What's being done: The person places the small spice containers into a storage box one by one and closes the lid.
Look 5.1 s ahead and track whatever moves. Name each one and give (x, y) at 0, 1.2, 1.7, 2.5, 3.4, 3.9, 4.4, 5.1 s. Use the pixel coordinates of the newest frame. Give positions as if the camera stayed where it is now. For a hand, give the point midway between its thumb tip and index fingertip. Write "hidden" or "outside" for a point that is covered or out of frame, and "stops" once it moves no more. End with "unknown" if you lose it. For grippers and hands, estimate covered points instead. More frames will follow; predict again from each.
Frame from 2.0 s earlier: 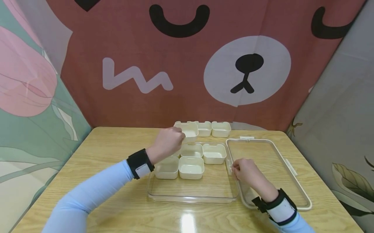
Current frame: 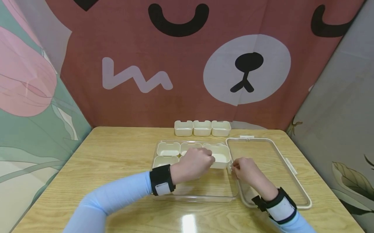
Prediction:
small cream spice container: (218, 157) (221, 165) (220, 166) (219, 168) stops
left hand: (208, 163) (212, 169) (212, 170) (211, 171) (211, 172) (212, 172) (213, 172) (204, 154)

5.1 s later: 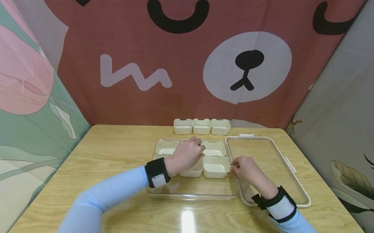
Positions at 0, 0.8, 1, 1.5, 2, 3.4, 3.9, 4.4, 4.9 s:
left hand: (203, 153) (192, 134) (189, 130) (186, 125) (184, 124) (184, 125) (184, 125) (184, 124) (181, 124)

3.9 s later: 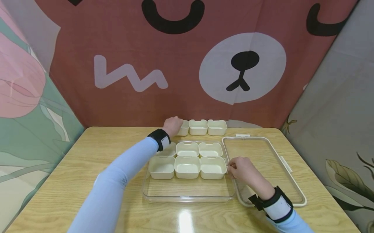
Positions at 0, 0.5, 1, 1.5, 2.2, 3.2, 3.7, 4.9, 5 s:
small cream spice container: (182, 127) (183, 125) (182, 124) (182, 126) (182, 136) (177, 156) (172, 166) (166, 183) (165, 183)
left hand: (180, 126) (180, 125) (177, 125) (177, 130) (174, 140) (163, 163) (157, 175) (151, 193) (151, 194)

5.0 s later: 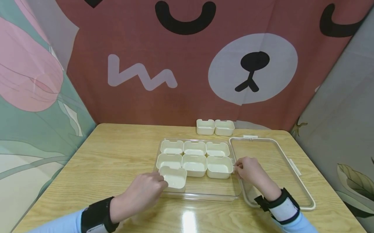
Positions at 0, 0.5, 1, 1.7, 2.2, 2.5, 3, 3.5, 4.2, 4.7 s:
left hand: (159, 189) (159, 189) (158, 190) (155, 190) (156, 189) (155, 189) (156, 187) (157, 187) (167, 175) (175, 159)

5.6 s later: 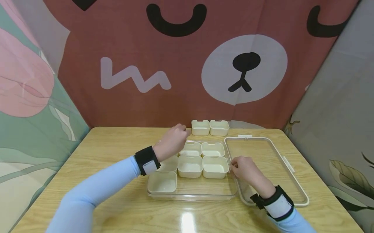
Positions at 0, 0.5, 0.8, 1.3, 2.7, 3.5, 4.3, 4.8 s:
left hand: (188, 136) (193, 128) (194, 126) (194, 126) (199, 126) (200, 125) (201, 122) (198, 124)

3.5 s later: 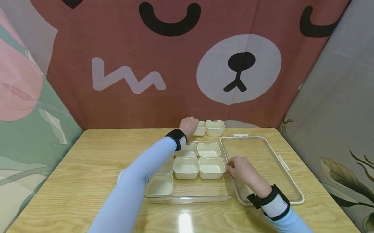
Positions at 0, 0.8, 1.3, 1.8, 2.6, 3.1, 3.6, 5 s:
small cream spice container: (199, 128) (200, 125) (199, 125) (195, 127) (189, 131) (186, 138) (185, 146) (185, 171)
left hand: (196, 126) (197, 123) (194, 125) (189, 127) (180, 132) (177, 140) (173, 149) (170, 177)

